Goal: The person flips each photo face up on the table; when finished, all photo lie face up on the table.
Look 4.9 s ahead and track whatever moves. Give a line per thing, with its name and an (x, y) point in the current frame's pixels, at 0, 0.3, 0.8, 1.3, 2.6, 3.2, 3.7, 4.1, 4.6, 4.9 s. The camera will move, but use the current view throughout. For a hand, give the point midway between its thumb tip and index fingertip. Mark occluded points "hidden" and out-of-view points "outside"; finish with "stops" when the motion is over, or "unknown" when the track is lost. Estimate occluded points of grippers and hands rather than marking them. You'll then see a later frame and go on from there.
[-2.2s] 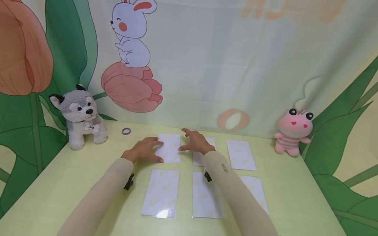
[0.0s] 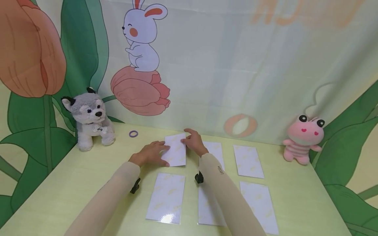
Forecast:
portrait photo of a woman: (175, 150) (175, 150) (176, 148) (179, 141) (179, 141) (180, 138) (178, 133) stops
left hand: (171, 153) (171, 153) (172, 151) (181, 148) (181, 134) (179, 131) (176, 125) (176, 124) (175, 126) (174, 129)
right hand: (183, 134) (183, 135) (184, 133) (189, 128) (190, 122) (189, 125) (190, 127) (192, 126) stops

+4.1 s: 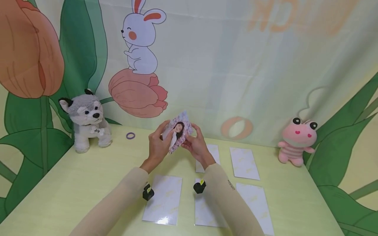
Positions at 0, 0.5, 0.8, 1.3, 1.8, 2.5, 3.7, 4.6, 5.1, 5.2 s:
portrait photo of a woman: (177, 132) (177, 133) (177, 133) (180, 134) (177, 139) (171, 150) (171, 154) stops
left hand: (174, 126) (173, 128) (171, 130) (174, 138) (170, 144) (166, 152) (166, 156) (182, 151) (201, 160) (201, 160)
right hand: (189, 128) (189, 128) (190, 127) (193, 125) (189, 128) (182, 138) (182, 142) (204, 138) (213, 144) (213, 144)

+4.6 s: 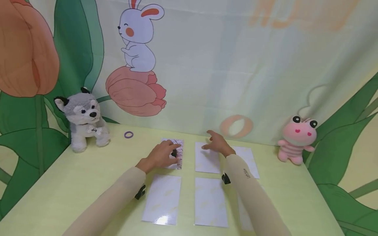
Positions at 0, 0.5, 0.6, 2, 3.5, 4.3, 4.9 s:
waterfall photo: (208, 157) (208, 157) (208, 157) (208, 157) (209, 141) (206, 133) (205, 134)
left hand: (181, 150) (200, 159) (201, 160) (202, 163) (210, 144) (203, 132) (201, 130)
right hand: (204, 137) (213, 142) (213, 143) (213, 142) (215, 127) (210, 129) (210, 133)

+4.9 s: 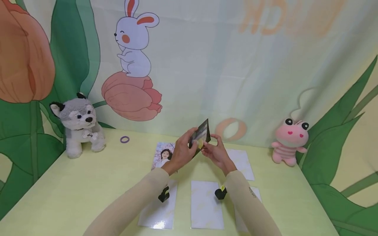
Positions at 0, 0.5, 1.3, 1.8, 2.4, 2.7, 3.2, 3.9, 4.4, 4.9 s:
waterfall photo: (200, 137) (201, 140) (202, 148) (202, 152) (201, 156) (201, 159) stops
left hand: (196, 133) (194, 134) (193, 151) (192, 156) (193, 166) (194, 168) (194, 169) (200, 162) (216, 161) (231, 166)
right hand: (206, 136) (209, 139) (214, 138) (211, 139) (207, 144) (207, 146) (208, 148) (225, 142) (240, 148) (242, 150)

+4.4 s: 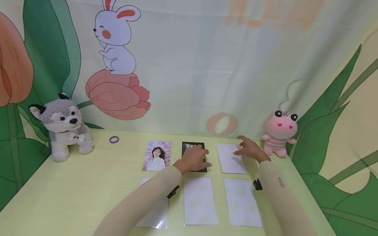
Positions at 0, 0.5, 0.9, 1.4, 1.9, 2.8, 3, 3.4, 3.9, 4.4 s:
palm tree photo: (232, 159) (232, 159) (232, 159) (232, 156) (232, 156) (236, 142) (237, 140) (234, 141) (229, 142) (225, 137)
left hand: (208, 157) (223, 161) (224, 164) (222, 165) (221, 166) (234, 151) (233, 148) (228, 145) (220, 142) (218, 137)
right hand: (232, 143) (234, 145) (232, 143) (234, 136) (231, 139) (240, 127) (241, 126) (239, 125) (234, 126) (232, 130)

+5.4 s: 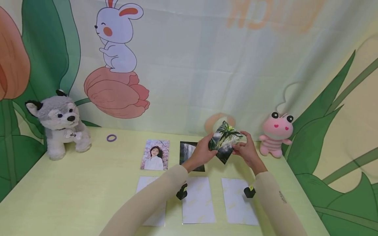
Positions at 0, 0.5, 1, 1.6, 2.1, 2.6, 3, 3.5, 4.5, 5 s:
palm tree photo: (226, 141) (226, 146) (226, 150) (225, 153) (226, 156) stops
left hand: (214, 140) (214, 148) (216, 153) (216, 163) (218, 165) (219, 165) (219, 166) (218, 166) (222, 175) (228, 195)
right hand: (233, 136) (234, 136) (231, 137) (228, 139) (227, 143) (228, 144) (228, 146) (228, 144) (231, 143) (235, 160)

